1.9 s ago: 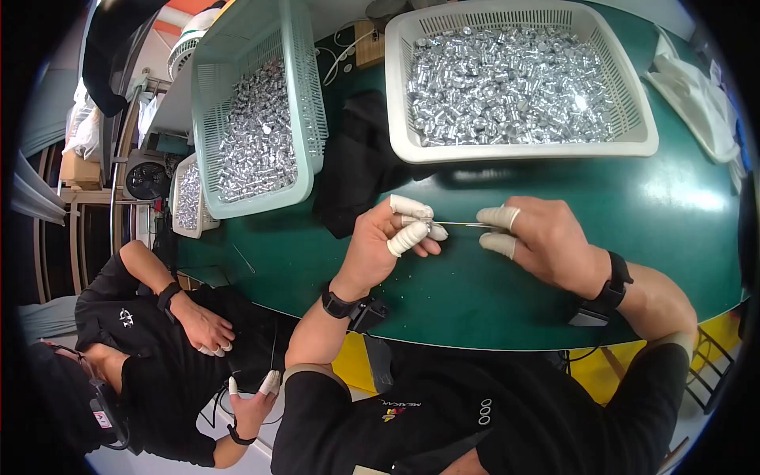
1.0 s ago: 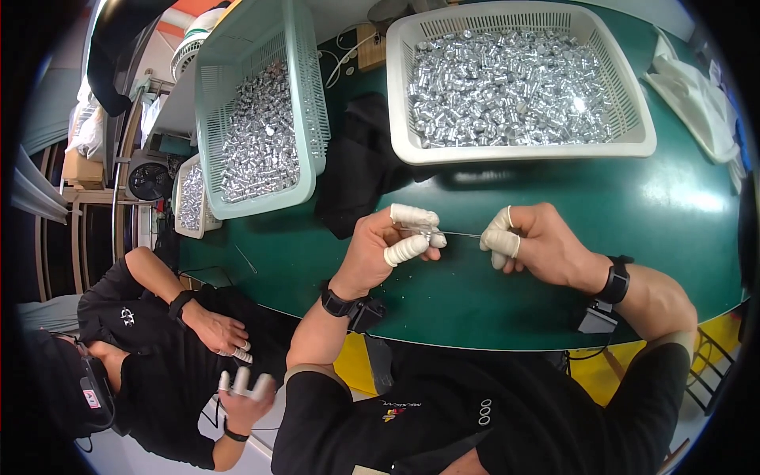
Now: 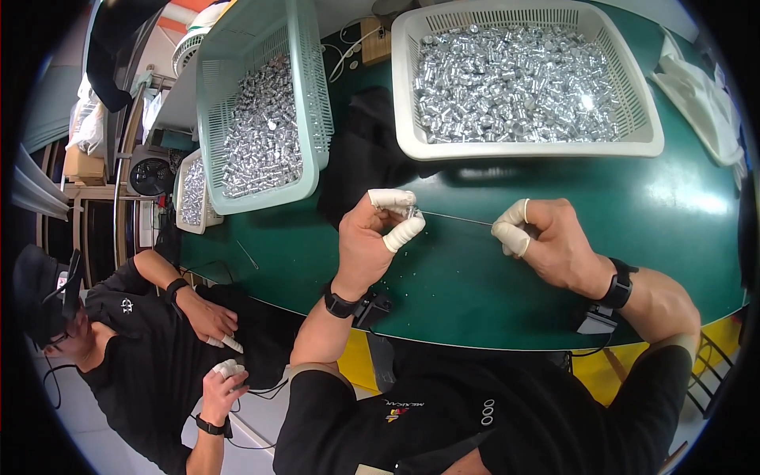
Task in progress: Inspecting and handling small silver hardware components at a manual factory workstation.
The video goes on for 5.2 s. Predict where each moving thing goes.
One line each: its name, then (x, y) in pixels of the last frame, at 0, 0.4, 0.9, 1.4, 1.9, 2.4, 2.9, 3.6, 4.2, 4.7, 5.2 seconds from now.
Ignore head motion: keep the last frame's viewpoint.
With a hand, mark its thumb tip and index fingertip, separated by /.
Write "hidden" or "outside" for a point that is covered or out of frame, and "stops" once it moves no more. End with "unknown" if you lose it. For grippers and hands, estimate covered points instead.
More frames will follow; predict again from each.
thin metal needle file: (470, 220) (471, 221) (473, 223) (474, 227) (471, 235) (474, 229) (476, 229) (476, 224) (476, 230) (497, 220) (505, 211)
small silver cylindrical part: (413, 213) (414, 212) (419, 214) (423, 218) (437, 228) (435, 224) (434, 221) (438, 224) (440, 227) (454, 219) (450, 216)
left hand: (418, 222)/(407, 199) (420, 223)/(407, 199) (425, 223)/(414, 202) (425, 228)/(421, 206) (439, 240)/(437, 220) unknown
right hand: (500, 229)/(504, 236) (501, 231)/(505, 238) (502, 233)/(507, 238) (499, 236)/(507, 241) (490, 245)/(494, 254) (497, 248)/(498, 239) (497, 238)/(497, 227) (498, 239)/(499, 228) (500, 248)/(496, 228) (517, 236)/(513, 224) (527, 222)/(523, 213)

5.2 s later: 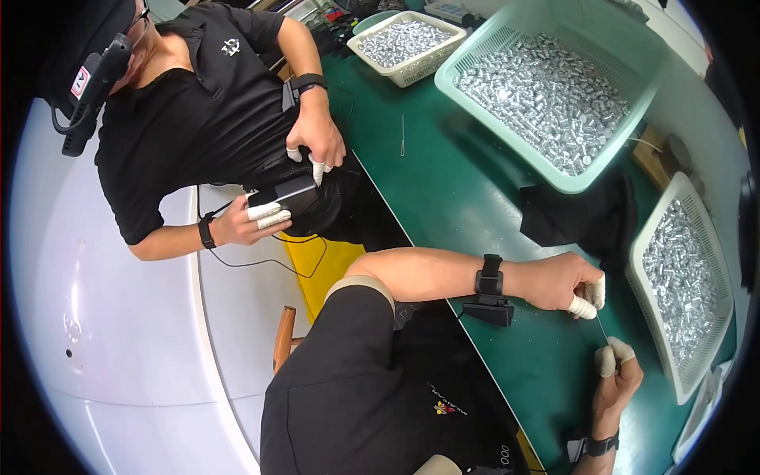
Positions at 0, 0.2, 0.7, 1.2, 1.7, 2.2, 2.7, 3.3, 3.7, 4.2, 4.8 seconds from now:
thin metal needle file: (603, 332) (599, 331) (600, 334) (606, 332) (607, 331) (598, 330) (594, 328) (592, 326) (594, 314) stops
small silver cylindrical part: (593, 305) hidden hidden hidden hidden hidden (579, 309) (570, 294) (572, 265) (577, 259) hidden
left hand: (590, 318)/(590, 309) (588, 318)/(588, 308) (587, 323)/(589, 312) (589, 323)/(591, 311) (590, 320)/(590, 309) (586, 318)/(588, 308) (573, 311)/(580, 304) (567, 293)/(577, 285) (563, 266)/(576, 260) (572, 262)/(585, 254) (604, 130)/(606, 116)
right hand: (604, 352)/(609, 345) (605, 351)/(609, 344) (605, 353)/(608, 343) (608, 351)/(612, 340) (614, 347)/(616, 339) (602, 346)/(605, 340) (600, 347)/(610, 340) (600, 345)/(604, 343) (604, 339)/(603, 339) stops

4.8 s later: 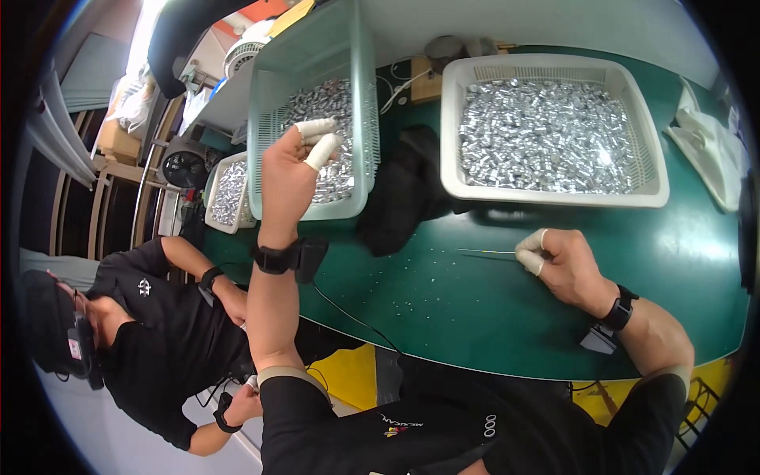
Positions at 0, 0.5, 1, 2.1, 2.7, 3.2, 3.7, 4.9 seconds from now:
small silver cylindrical part: hidden hidden (380, 207) (449, 244) (453, 245) (462, 261) stops
left hand: (338, 141)/(337, 126) (332, 161)/(333, 149) (377, 214)/(377, 193) (447, 254)/(444, 235) (450, 258)/(447, 237) (459, 269)/(461, 251) stops
right hand: (523, 255)/(524, 254) (523, 256)/(523, 255) (525, 253)/(524, 255) (526, 251)/(525, 252) (525, 257)/(525, 256) (519, 264)/(516, 267) stops

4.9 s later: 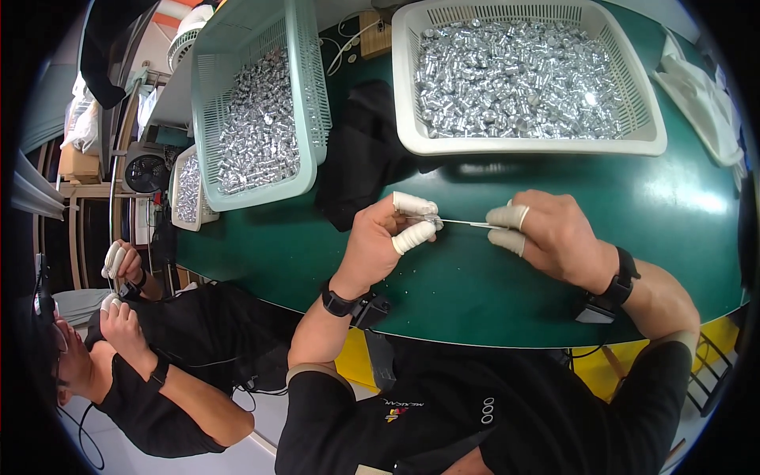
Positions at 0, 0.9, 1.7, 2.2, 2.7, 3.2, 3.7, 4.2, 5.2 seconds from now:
small silver cylindrical part: (433, 221) (438, 225) (409, 209) (413, 210) (415, 205) (435, 225) (439, 225) (435, 222) (432, 222)
left hand: (433, 231)/(433, 212) (431, 231)/(429, 211) (420, 223)/(407, 199) (424, 221)/(412, 198) (418, 217)/(410, 198) (432, 231)/(431, 215) (439, 235)/(437, 218) (437, 233)/(434, 218) (434, 232)/(430, 217)
right hand: (501, 231)/(503, 220) (495, 231)/(492, 237) stops

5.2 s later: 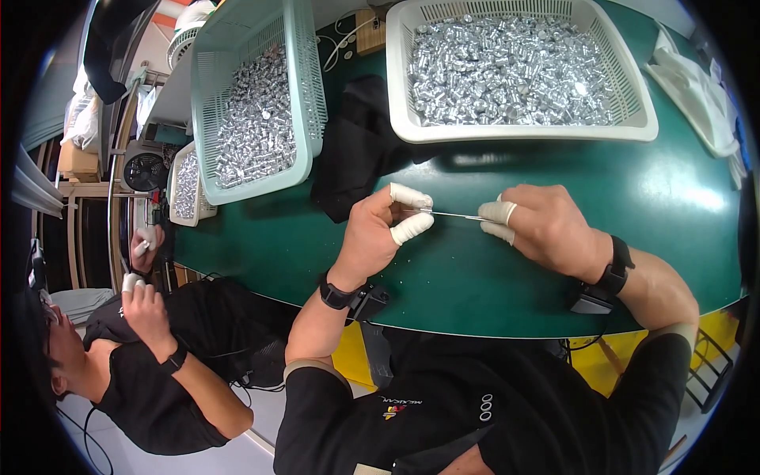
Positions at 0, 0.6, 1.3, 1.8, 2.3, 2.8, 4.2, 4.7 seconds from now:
small silver cylindrical part: (426, 211) (432, 219) (403, 188) hidden hidden hidden hidden hidden
left hand: (429, 222)/(424, 207) (432, 230)/(429, 213) (398, 197)/(400, 178) (413, 108)/(409, 84) (272, 123)/(270, 109) (280, 130)/(275, 123) (412, 216)/(407, 191) (414, 217)/(409, 190)
right hand: (491, 227)/(491, 215) (490, 231)/(497, 221) (494, 207)/(501, 224) (488, 217)/(496, 229) (490, 215)/(497, 225) (490, 217)/(498, 227) (496, 216)/(500, 224) (499, 218)/(500, 230)

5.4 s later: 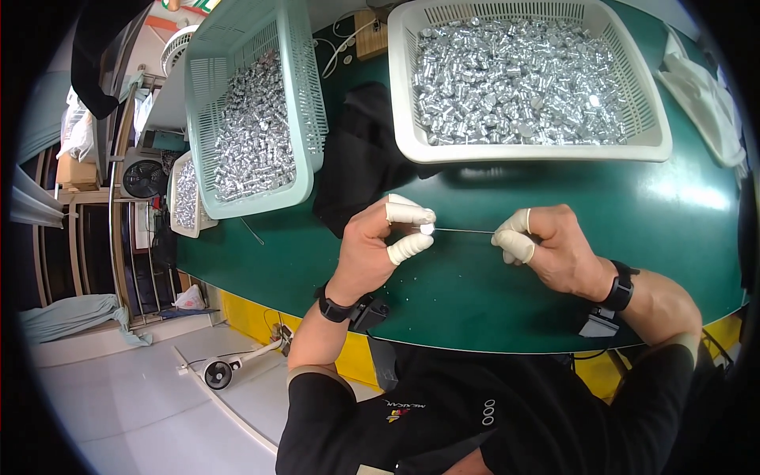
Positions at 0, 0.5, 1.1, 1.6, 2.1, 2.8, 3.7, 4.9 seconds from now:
small silver cylindrical part: (426, 228) (431, 227) (429, 231) (421, 229) (419, 230) (435, 228) (422, 212) (445, 233)
left hand: (434, 243)/(430, 217) (434, 237)/(431, 221) (427, 237)/(423, 224) (426, 234)/(418, 219) (421, 237)/(416, 217) (430, 234)/(437, 215) (429, 226)/(419, 201) (447, 245)/(441, 227)
right hand: (502, 238)/(504, 247) (502, 238)/(505, 231) (489, 246)/(495, 236) (486, 239)/(488, 230) (481, 240)/(483, 229) (503, 241)/(497, 223) (515, 226)/(515, 225) (499, 241)/(505, 252)

